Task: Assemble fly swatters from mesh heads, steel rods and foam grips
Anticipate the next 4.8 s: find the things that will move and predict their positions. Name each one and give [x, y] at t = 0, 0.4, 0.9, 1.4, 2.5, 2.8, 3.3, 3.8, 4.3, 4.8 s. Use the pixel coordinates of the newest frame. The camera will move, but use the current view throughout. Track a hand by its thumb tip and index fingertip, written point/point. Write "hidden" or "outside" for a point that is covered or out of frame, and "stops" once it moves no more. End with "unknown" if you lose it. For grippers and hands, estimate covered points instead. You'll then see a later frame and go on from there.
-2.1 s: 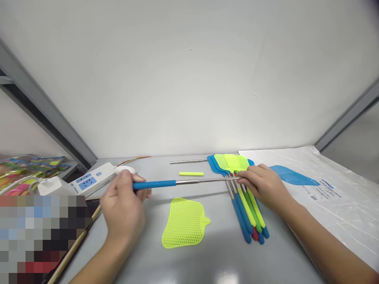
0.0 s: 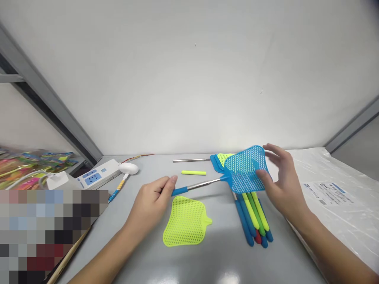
blue fly swatter: [228, 177] [225, 183] [224, 158] [246, 159] [238, 164] [236, 165] stops
neon green mesh swatter head: [187, 222] [187, 222] [187, 222] [187, 222] [187, 226] [186, 228] [191, 225] [182, 224] [180, 230] [172, 226]
telescopic steel rod: [192, 160] [192, 160] [192, 160] [192, 160] [192, 160] [192, 160] [192, 160] [177, 170] [190, 180] [200, 188]
neon green foam grip: [194, 173] [194, 173] [194, 173] [194, 173] [194, 173] [194, 173] [194, 173] [194, 173] [208, 191] [205, 198]
left hand: [177, 180]/[167, 198] [180, 184]/[170, 204] [203, 212]/[209, 201] [190, 193]/[193, 203] [193, 203]/[195, 211] [194, 205]/[196, 211] [207, 239]/[203, 214] [200, 219]/[195, 208] [194, 210]/[194, 209] [190, 200]/[187, 201]
right hand: [253, 170]/[261, 148] [247, 173]/[248, 180] [220, 206]/[215, 191] [246, 178]/[245, 177] [260, 192]/[252, 201] [258, 186]/[246, 192] [199, 173]/[196, 173] [182, 171]/[181, 171] [187, 186]/[194, 185] [204, 199]/[208, 202]

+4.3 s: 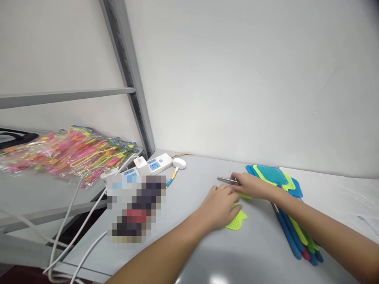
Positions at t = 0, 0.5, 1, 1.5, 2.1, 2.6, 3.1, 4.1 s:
neon green mesh swatter head: [236, 218] [233, 212] [248, 198] stops
telescopic steel rod: [231, 181] [244, 190] [257, 211] [265, 199] [274, 202] [263, 194] [251, 208] [252, 209]
neon green foam grip: [244, 196] [243, 201] [244, 196] [231, 185] [245, 201] [230, 190] [219, 202] hidden
left hand: [242, 206]/[238, 207] [238, 197]/[234, 198] [243, 196]/[246, 193] [225, 176]/[227, 178] [249, 200]/[247, 208] [234, 183]/[232, 196] [213, 161]/[229, 172] [252, 207]/[240, 211]
right hand: [230, 186]/[234, 186] [248, 200]/[253, 203] [261, 201]/[255, 196] [268, 190]/[273, 199] [269, 191]/[277, 202] [267, 196]/[269, 197] [256, 211]/[261, 216] [254, 211]/[255, 212]

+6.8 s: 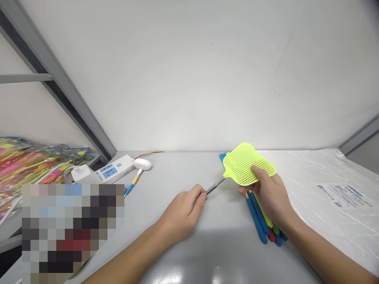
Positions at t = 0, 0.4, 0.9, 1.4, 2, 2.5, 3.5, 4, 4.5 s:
neon green mesh swatter head: [247, 164] [248, 164] [247, 166] [249, 166] [249, 167] [250, 169] [254, 170] [278, 162] [309, 151]
telescopic steel rod: [213, 187] [213, 187] [212, 190] [213, 189] [217, 194] [218, 197] [219, 207] [224, 205] [231, 194]
neon green foam grip: hidden hidden hidden hidden hidden hidden [183, 249] [176, 261] [153, 249]
left hand: [205, 194]/[204, 205] [205, 193]/[204, 204] [205, 195]/[204, 205] [205, 196]/[204, 206] [211, 200]/[208, 214] [213, 202]/[214, 218] [216, 200]/[216, 225] [221, 208]/[222, 232] [212, 209]/[201, 228]
right hand: [252, 165]/[243, 169] [254, 165]/[242, 168] [251, 166]/[241, 166] [247, 168]/[245, 180] [242, 175]/[242, 182] [241, 176]/[242, 185] [240, 181]/[242, 200] unknown

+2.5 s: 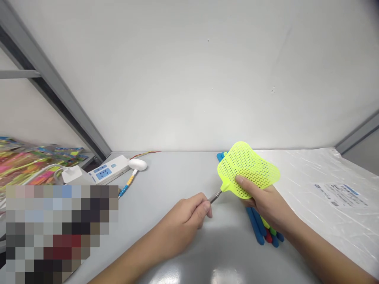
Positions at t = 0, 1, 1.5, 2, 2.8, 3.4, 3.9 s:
neon green mesh swatter head: [246, 170] [250, 171] [272, 163] [299, 152] [317, 147] [342, 138] [336, 133]
telescopic steel rod: [214, 198] [214, 209] [220, 207] [227, 195] [231, 190] [241, 185] [236, 180]
neon green foam grip: hidden [176, 254] [169, 267] [144, 254] [147, 247] [146, 230] [145, 220]
left hand: [209, 203]/[209, 220] [211, 201]/[211, 227] [216, 210]/[217, 235] [207, 211]/[196, 230] [205, 205]/[192, 226] [208, 201]/[197, 212] [205, 199]/[194, 208]
right hand: [238, 177]/[239, 185] [236, 182]/[238, 201] unknown

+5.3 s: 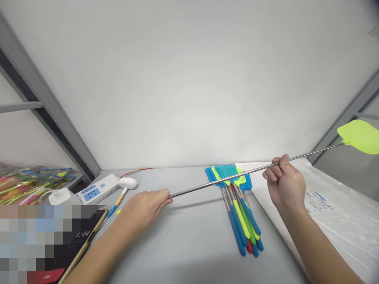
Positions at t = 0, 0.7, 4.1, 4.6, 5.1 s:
neon green mesh swatter head: [361, 136] [322, 135] hidden hidden hidden
telescopic steel rod: [249, 172] [244, 170] outside outside hidden
neon green foam grip: [120, 211] [122, 199] hidden hidden hidden
left hand: [169, 200]/[159, 209] [166, 193]/[163, 200] unknown
right hand: [284, 154]/[275, 162] [252, 163]/[244, 170] outside outside outside

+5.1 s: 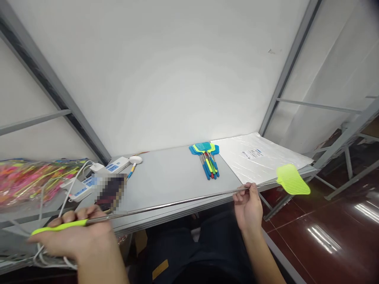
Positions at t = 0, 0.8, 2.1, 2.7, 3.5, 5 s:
neon green mesh swatter head: [293, 180] [280, 185] [241, 196] [216, 192] [231, 148] [201, 143]
telescopic steel rod: [181, 203] [221, 197] [213, 195] [185, 196] [220, 177] [206, 152]
neon green foam grip: [60, 226] [149, 210] [187, 196] [161, 198] [217, 193] [210, 166]
left hand: [16, 249]/[61, 227] [144, 208]/[156, 203] [181, 193]/[185, 196] [150, 184]/[152, 188] [211, 193]/[217, 192] [170, 186]/[172, 186]
right hand: [252, 183]/[247, 186] [232, 191]/[223, 192] [230, 191]/[221, 187] [222, 193]/[217, 195] [212, 191]/[210, 190] [208, 153]/[208, 154]

